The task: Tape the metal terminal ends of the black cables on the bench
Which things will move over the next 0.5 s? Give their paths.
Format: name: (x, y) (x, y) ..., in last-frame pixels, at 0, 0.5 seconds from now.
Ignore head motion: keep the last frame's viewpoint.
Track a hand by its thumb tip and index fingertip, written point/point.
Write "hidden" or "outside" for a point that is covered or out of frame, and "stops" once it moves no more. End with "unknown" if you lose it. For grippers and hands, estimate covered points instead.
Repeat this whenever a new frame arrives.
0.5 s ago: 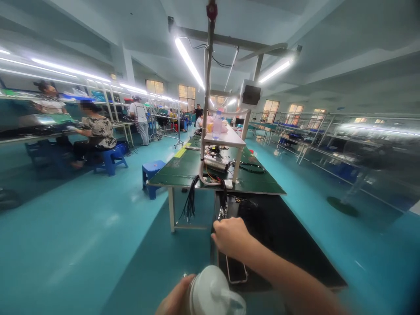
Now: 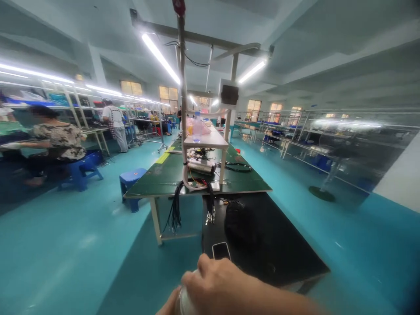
drink bottle with white lid: (188, 301) (236, 264)
right hand: outside/(186, 285) (241, 283)/(232, 246)

